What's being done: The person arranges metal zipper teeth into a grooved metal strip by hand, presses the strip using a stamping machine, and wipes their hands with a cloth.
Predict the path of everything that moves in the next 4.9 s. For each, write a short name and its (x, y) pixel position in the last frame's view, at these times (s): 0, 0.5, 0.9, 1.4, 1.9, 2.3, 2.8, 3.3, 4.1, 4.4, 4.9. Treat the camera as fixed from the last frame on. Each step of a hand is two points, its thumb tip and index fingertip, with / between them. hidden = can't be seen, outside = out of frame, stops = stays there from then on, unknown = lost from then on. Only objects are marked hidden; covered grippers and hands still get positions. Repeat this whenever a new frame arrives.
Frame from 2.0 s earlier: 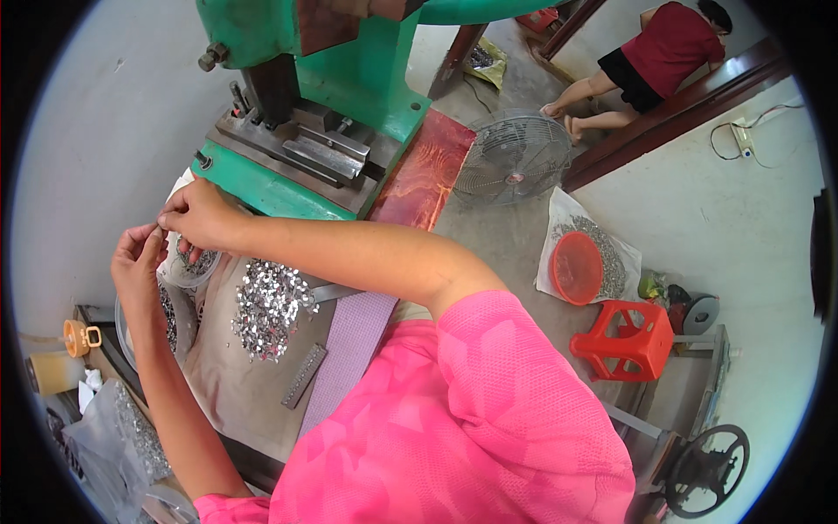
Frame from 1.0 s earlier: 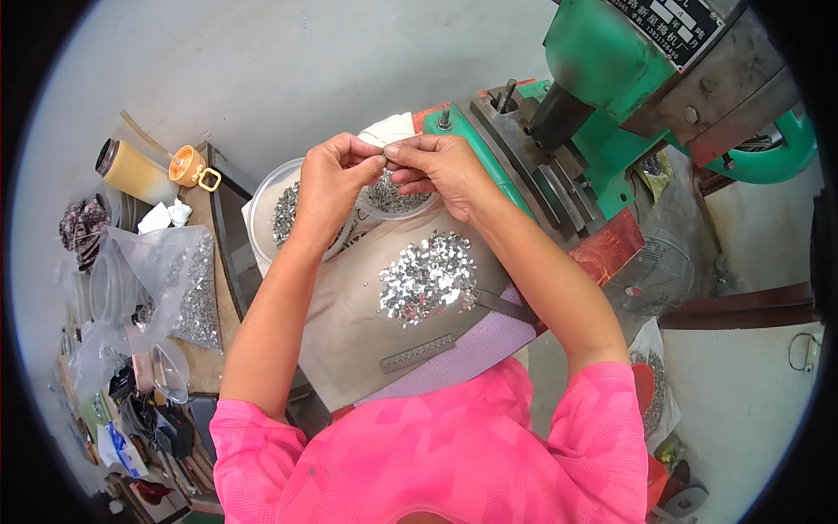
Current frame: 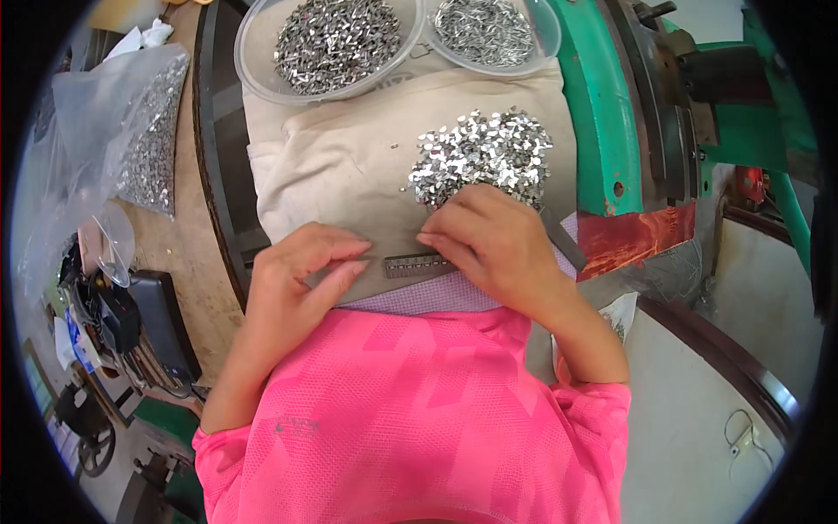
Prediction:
left hand: (355, 270)/(360, 248) (389, 286)/(385, 261) (377, 285)/(366, 255) stops
right hand: (430, 239)/(434, 230) (426, 246)/(431, 239) (425, 244)/(429, 231) (412, 251)/(415, 238) (398, 260)/(403, 246) (396, 262)/(401, 247) (396, 263)/(401, 245) (405, 263)/(413, 245) (421, 260)/(429, 244) (419, 259)/(427, 243) (427, 263)/(436, 249)

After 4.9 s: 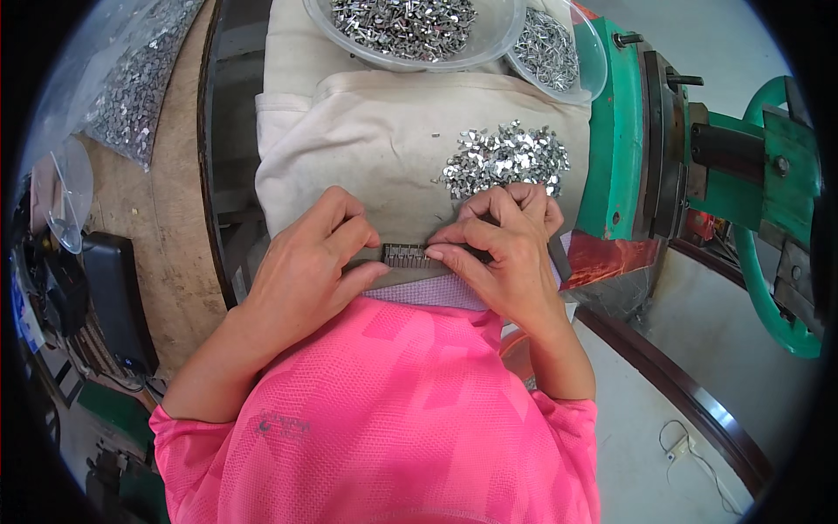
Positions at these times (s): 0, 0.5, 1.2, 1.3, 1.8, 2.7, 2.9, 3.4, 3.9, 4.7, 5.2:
right hand: (434, 257)/(444, 244) (442, 256)/(453, 244) (450, 254)/(456, 244) (450, 253)/(457, 243) (461, 255)/(466, 245) (458, 251)/(468, 244) (446, 255)/(451, 242) (396, 254)/(404, 233) (405, 250)/(408, 234) (468, 259)/(471, 248) (458, 255)/(469, 244)

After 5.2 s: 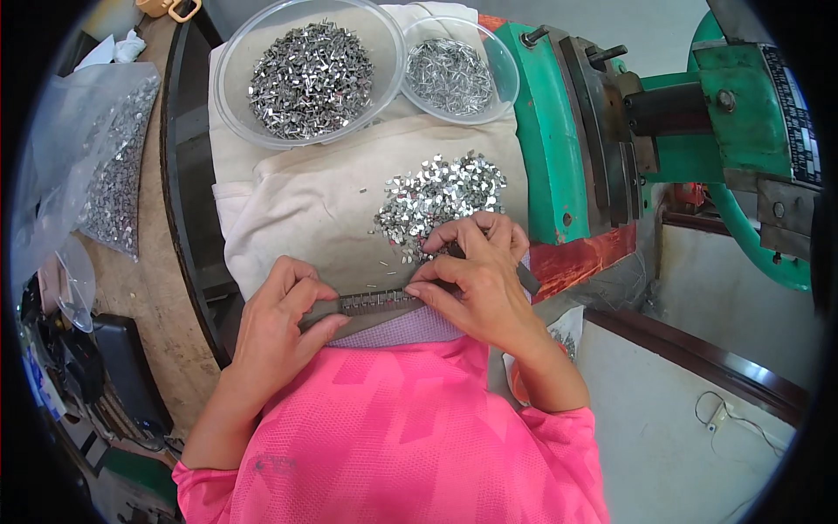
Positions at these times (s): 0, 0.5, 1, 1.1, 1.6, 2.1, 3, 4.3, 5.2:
grooved metal strip: (385, 299) (385, 299) (385, 299) (385, 300) (382, 299) (387, 299) (403, 302) (408, 293) (410, 295)
left hand: (336, 325)/(326, 299) (340, 324)/(326, 298) (343, 324)/(329, 298) (343, 324)/(329, 298) (344, 323)/(330, 299) (345, 323)/(331, 301) (364, 328)/(356, 306) stops
right hand: (417, 292)/(425, 279) (418, 292)/(417, 277) (399, 295)/(403, 281) (402, 294)/(403, 281) (379, 300)/(381, 281) (399, 272)/(399, 261) (412, 272)/(411, 266) (384, 296)/(388, 284) (383, 299)/(392, 286)

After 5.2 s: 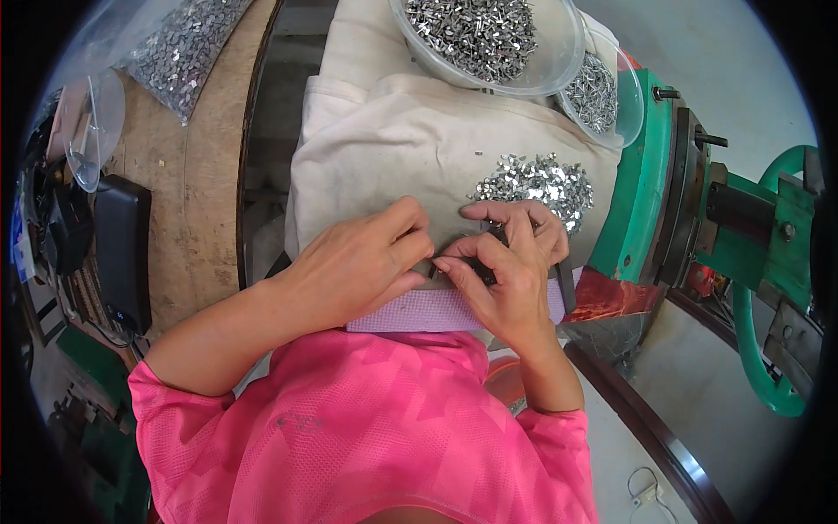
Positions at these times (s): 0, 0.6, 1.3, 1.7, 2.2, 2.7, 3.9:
left hand: (408, 286)/(415, 256) (404, 285)/(414, 255) (406, 284)/(415, 254) (408, 283)/(416, 254) (404, 287)/(414, 258) (414, 295)/(439, 280) (408, 286)/(416, 259)
right hand: (442, 267)/(457, 257) (509, 271)/(513, 258) (478, 295)/(484, 288) (486, 295)/(490, 288) (517, 277)/(523, 264) (490, 301)/(492, 287) (476, 276)/(484, 267)

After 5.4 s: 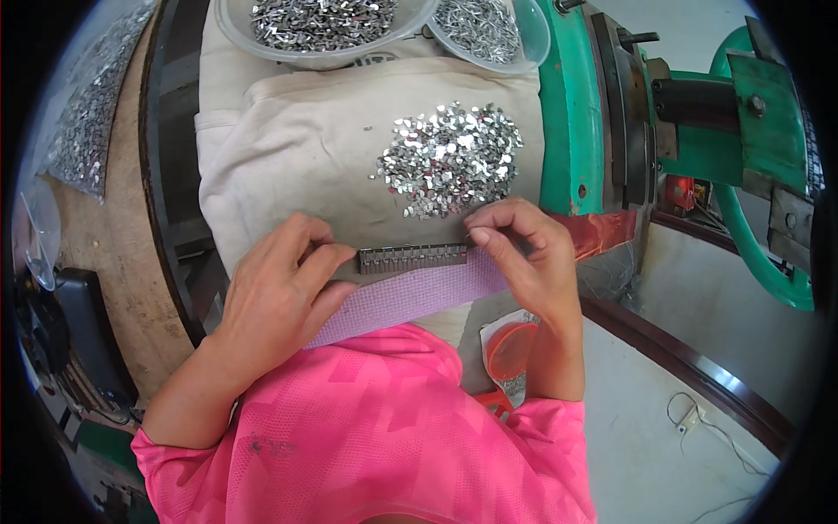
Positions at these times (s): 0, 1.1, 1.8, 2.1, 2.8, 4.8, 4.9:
grooved metal strip: (412, 258) (408, 265) (388, 278) stops
left hand: (340, 294)/(344, 256) (342, 293)/(340, 262) (322, 307)/(313, 278) (338, 313)/(340, 286) (348, 315)/(381, 287) (332, 307)/(314, 276) (331, 307)/(312, 277)
right hand: (476, 231)/(476, 221) (466, 273)/(464, 250) (422, 251)/(423, 243) (427, 251)/(435, 245) (431, 245)/(434, 239) (469, 252)/(467, 244) (463, 258)/(461, 248)

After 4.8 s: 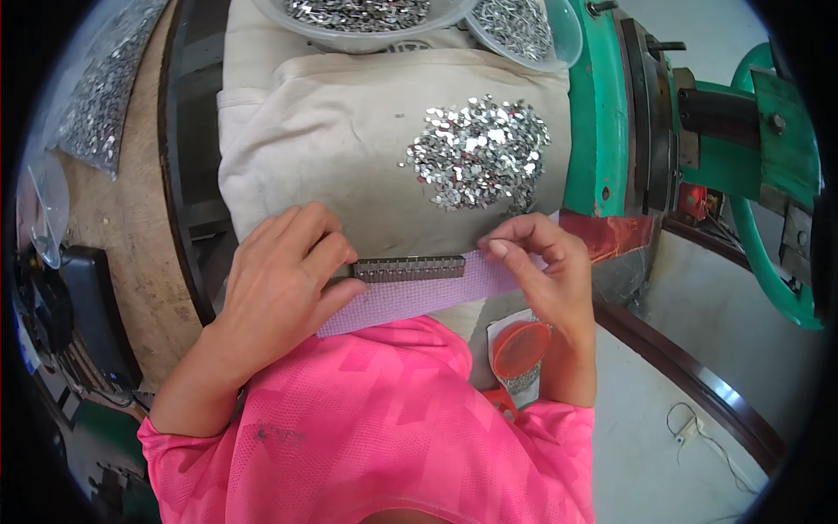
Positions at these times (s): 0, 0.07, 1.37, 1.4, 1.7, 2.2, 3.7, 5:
flat metal bar: (544, 228) (544, 228) (544, 228) (544, 228) (544, 228) (543, 238) (478, 260) (427, 275)
left hand: (351, 295)/(335, 262) (349, 295)/(333, 264) (343, 289)/(331, 270) (344, 289)/(332, 271) (354, 291)/(344, 274) (358, 296)/(350, 280) (355, 282)/(344, 268) (363, 297)/(359, 271)
right hand: (492, 247)/(490, 239) (486, 253)/(484, 243) (464, 266)/(469, 256) (464, 266)/(469, 256) (488, 266)/(498, 256) (527, 253)/(545, 236) (489, 268)/(502, 246) (456, 285)/(470, 258)

